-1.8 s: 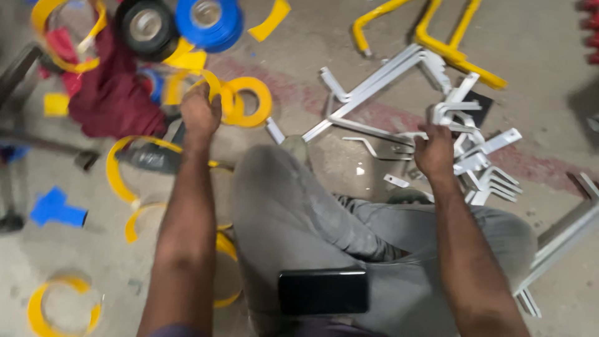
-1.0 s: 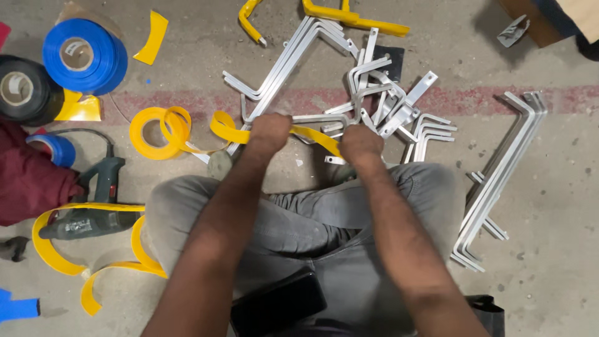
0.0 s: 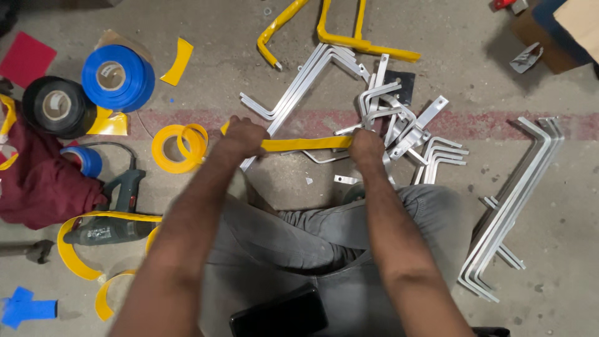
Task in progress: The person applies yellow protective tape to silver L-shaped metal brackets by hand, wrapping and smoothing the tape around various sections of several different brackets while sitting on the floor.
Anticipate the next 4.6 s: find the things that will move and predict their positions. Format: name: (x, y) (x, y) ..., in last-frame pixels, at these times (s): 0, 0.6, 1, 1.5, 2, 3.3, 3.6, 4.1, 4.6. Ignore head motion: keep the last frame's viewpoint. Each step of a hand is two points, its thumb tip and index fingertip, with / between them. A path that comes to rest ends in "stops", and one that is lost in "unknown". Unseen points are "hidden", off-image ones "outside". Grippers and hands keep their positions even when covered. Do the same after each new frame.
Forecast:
yellow sleeve piece: (299, 144) (279, 127) (268, 122) (278, 80) (281, 82) (273, 80) (277, 79) (322, 112) (311, 102)
silver bent metal bracket: (304, 140) (299, 139) (282, 95) (288, 72) stops
left hand: (261, 155)/(260, 144) (206, 149)/(210, 145) (219, 122)/(218, 117) (239, 127)/(240, 123) (248, 131)/(245, 127) (259, 148)/(263, 143) (261, 150)/(263, 148) (253, 144)/(253, 139) (254, 144)/(254, 139)
right hand: (359, 141)/(358, 138) (347, 143)/(342, 140) (332, 130)/(336, 126) (310, 167)/(311, 166) (297, 157)/(303, 155) (265, 139)/(271, 139) (269, 140)/(272, 138) (287, 159)/(288, 156) (290, 163)/(291, 160)

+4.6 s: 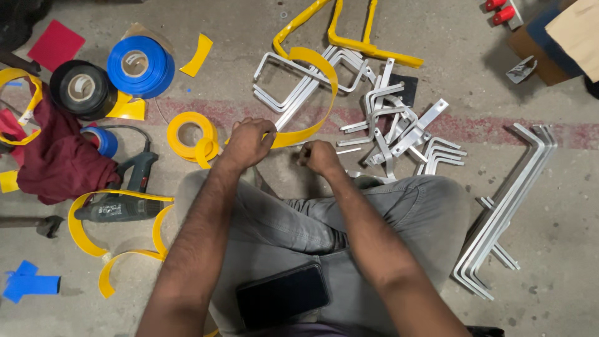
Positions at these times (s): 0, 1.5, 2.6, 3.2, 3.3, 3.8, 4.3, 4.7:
yellow sleeve piece: (330, 101) (265, 118) (214, 156) (195, 151) (199, 150) (190, 145) (197, 162) (198, 175)
left hand: (273, 137)/(273, 134) (291, 162)/(296, 122) (306, 170)/(305, 131) (304, 175)/(307, 145) (306, 172)/(306, 145) (303, 166)/(307, 149) (301, 162)/(298, 148) (287, 144)/(280, 142)
right hand: (303, 161)/(303, 158) (292, 151)/(284, 147) (315, 149)/(309, 152) (315, 164)/(313, 163) (317, 161)/(318, 159) (314, 168)/(317, 157) (306, 155)/(297, 138) (334, 101)/(338, 91)

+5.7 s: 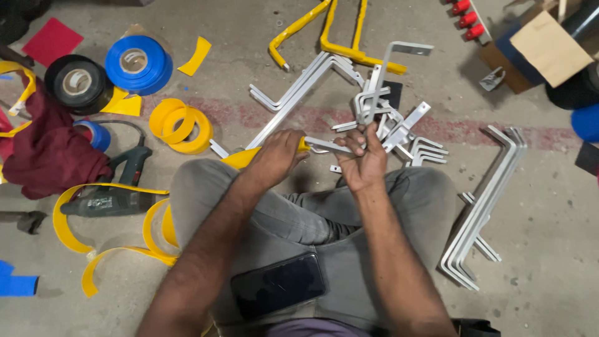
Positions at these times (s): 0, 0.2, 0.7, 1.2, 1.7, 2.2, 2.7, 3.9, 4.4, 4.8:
yellow sleeve piece: (241, 158) (208, 154) (337, 127) (368, 129) (427, 131) (418, 131) (419, 146) (403, 166) (409, 175) (410, 165)
silver bent metal bracket: (376, 98) (367, 93) (310, 19) (319, 137) (346, 152) (344, 143) (347, 151) (353, 149) (347, 159) (359, 148)
left hand: (307, 155)/(301, 136) (310, 159)/(310, 139) (322, 59)/(297, 27) (316, 133)/(311, 124) (350, 169)/(342, 131) (349, 151)/(342, 142) (349, 155)/(344, 146) (357, 154)/(348, 148) (367, 168)/(359, 159) (367, 153)/(360, 143)
right hand: (376, 124)/(364, 129) (360, 123)/(347, 131) (372, 62)/(350, 47) (387, 134)/(385, 126) (376, 149)/(372, 143) (364, 146)/(368, 143) (365, 155)/(367, 150) (385, 159)/(389, 153) (359, 166)/(364, 166) (390, 160)/(391, 159)

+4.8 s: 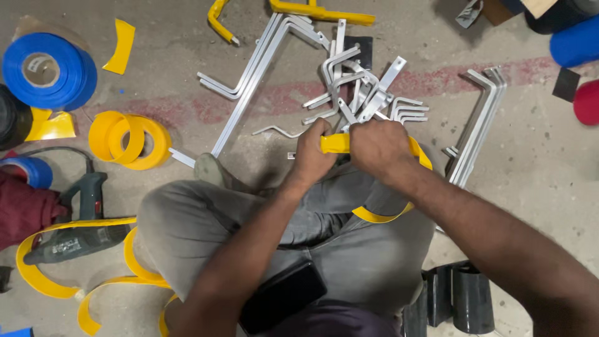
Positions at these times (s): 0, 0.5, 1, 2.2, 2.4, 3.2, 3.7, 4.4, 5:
yellow sleeve piece: (384, 146) (384, 149) (405, 157) (334, 174) (312, 183) (255, 125) (295, 121) (364, 173) (310, 153)
silver bent metal bracket: (326, 145) (320, 144) (324, 146) (314, 142) (308, 150) (268, 137) (290, 133) (364, 173) (310, 153)
left hand: (336, 140)/(327, 131) (329, 138)/(319, 134) (336, 151)/(331, 141) (332, 152)/(335, 137) (341, 152)/(343, 138) (304, 144)/(299, 121) (305, 150)/(304, 137) (296, 183)/(306, 175) (268, 146)/(268, 139)
right hand: (362, 146)/(363, 144) (360, 154)/(360, 148) (345, 167)/(353, 150) (350, 144)/(337, 116) (339, 191)/(309, 165) (279, 123)/(278, 108) (317, 133)/(320, 116) (484, 150)/(472, 160) (337, 161)/(346, 169)

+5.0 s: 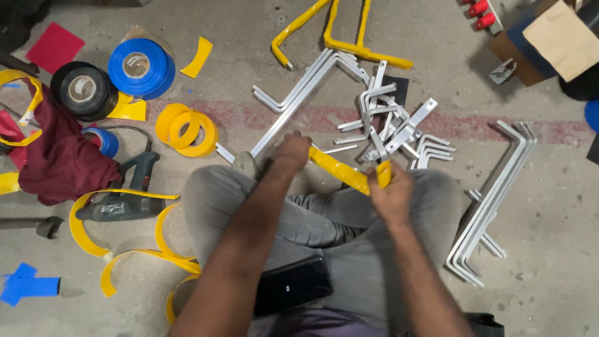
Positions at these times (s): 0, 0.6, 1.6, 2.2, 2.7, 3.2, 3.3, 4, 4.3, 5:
yellow sleeve piece: (342, 170) (326, 186) (311, 19) stops
silver bent metal bracket: (342, 170) (326, 186) (311, 19) stops
silver bent metal bracket: hidden hidden hidden (427, 150) (427, 150) (427, 150) (427, 150) (424, 155) (423, 156) (531, 135)
pair of silver bent brackets: (425, 156) (425, 156) (425, 156) (425, 156) (425, 156) (436, 169) (436, 178) (483, 183) stops
left hand: (307, 153)/(309, 147) (296, 158)/(298, 158) (209, 123)/(202, 116) (302, 139)/(300, 129) (304, 154)/(311, 140) (287, 148)/(287, 136) (286, 145)/(286, 135) (274, 142)/(271, 134) (276, 144)/(276, 135) (299, 132)/(295, 122)
right hand: (372, 169)/(378, 178) (354, 180)/(362, 185) (318, 99)/(313, 95) (487, 207)/(489, 205) (445, 232)/(456, 231) (404, 227)/(413, 226) (409, 225)/(415, 226) (408, 188)/(418, 185) (418, 193)/(424, 191) (513, 163)/(525, 154)

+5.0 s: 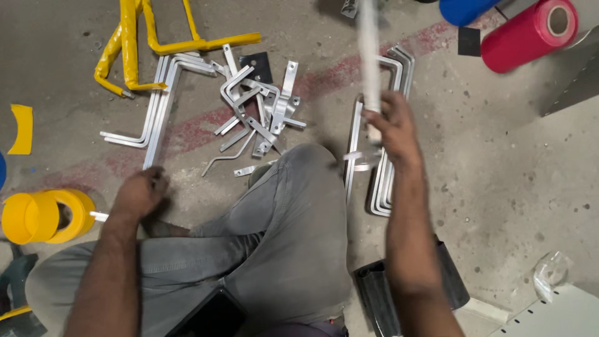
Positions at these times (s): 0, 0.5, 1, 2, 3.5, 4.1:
yellow sleeve roll with loose end: (49, 216) (49, 216) (44, 222) (78, 210) (65, 225) (77, 210)
silver bent metal bracket: (371, 75) (192, 167) (196, 167) (189, 148) (195, 158) (209, 153)
left hand: (165, 180)/(157, 170) (112, 176)/(109, 169) (44, 233)/(17, 226) (157, 185)/(148, 179) (166, 155)/(167, 152) (187, 178)/(188, 178)
right hand: (367, 112)/(374, 97) (219, 161)/(198, 154) (221, 136)/(203, 129) (179, 173)/(173, 165) (221, 103)/(223, 98) (239, 118)/(238, 108)

